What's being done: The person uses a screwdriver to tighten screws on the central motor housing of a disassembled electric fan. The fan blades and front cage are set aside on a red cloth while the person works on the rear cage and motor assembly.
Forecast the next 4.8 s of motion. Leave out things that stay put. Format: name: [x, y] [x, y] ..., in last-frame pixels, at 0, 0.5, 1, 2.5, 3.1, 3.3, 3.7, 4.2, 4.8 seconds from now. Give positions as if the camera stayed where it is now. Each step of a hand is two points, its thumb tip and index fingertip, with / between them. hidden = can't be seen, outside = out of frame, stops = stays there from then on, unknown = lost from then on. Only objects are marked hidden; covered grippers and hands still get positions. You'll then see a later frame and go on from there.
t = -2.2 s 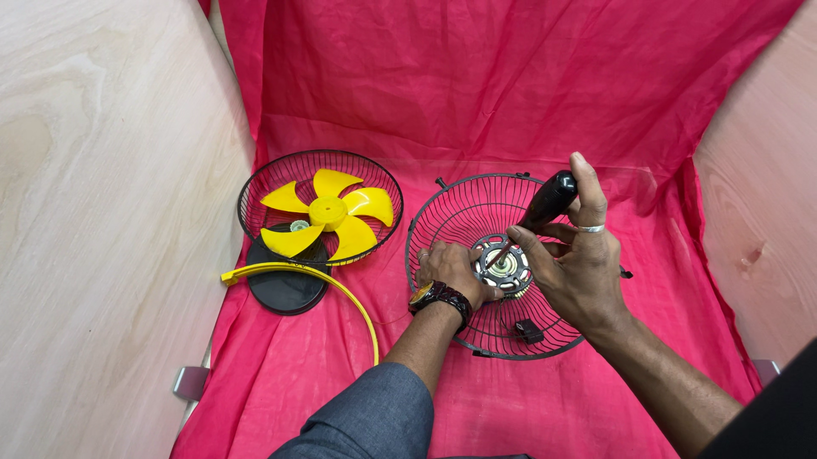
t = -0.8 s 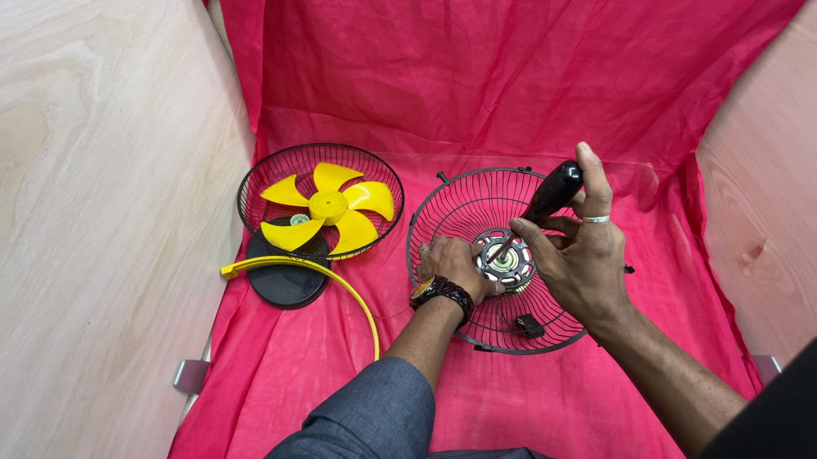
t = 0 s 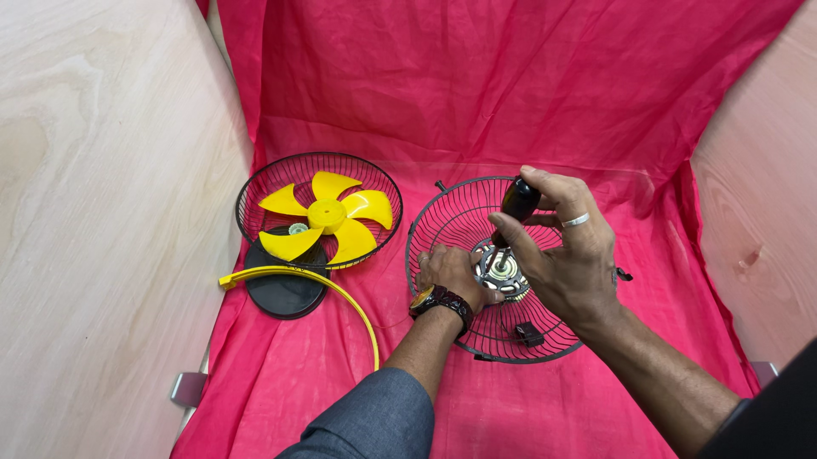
right hand: [499, 219]/[527, 171] [496, 199]/[524, 176] [498, 205]/[522, 181] [509, 213]/[532, 182] [518, 215]/[533, 184] [509, 212]/[532, 182] [503, 211]/[528, 180] [508, 208]/[524, 175] [507, 202]/[527, 171]

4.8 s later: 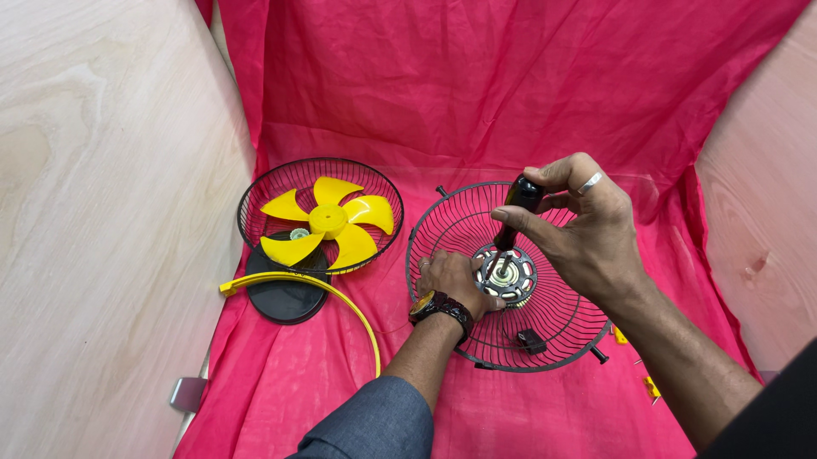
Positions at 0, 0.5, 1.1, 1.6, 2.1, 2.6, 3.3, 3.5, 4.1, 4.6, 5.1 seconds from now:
right hand: [507, 209]/[527, 177] [519, 202]/[535, 170] [519, 203]/[539, 177] [522, 206]/[534, 170] [525, 204]/[542, 177] [510, 215]/[535, 186] [512, 207]/[533, 181] [516, 205]/[532, 181] [507, 200]/[531, 175] [515, 201]/[535, 175] [511, 206]/[535, 180]

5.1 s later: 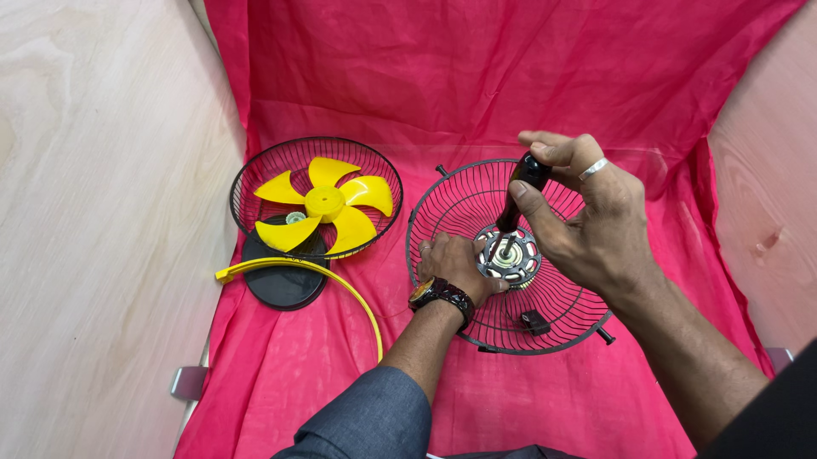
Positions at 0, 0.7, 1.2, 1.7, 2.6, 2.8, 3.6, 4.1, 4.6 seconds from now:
black-handled screwdriver: [517, 199] [523, 191] [520, 193] [519, 191] [536, 196] [550, 193] [529, 195] [521, 198] [522, 198]
right hand: [516, 186]/[542, 158] [524, 177]/[543, 144] [511, 178]/[533, 148] [510, 186]/[537, 154] [525, 184]/[554, 152] [555, 181]/[571, 154] [528, 185]/[548, 156] [513, 180]/[533, 155] [523, 181]/[540, 157]

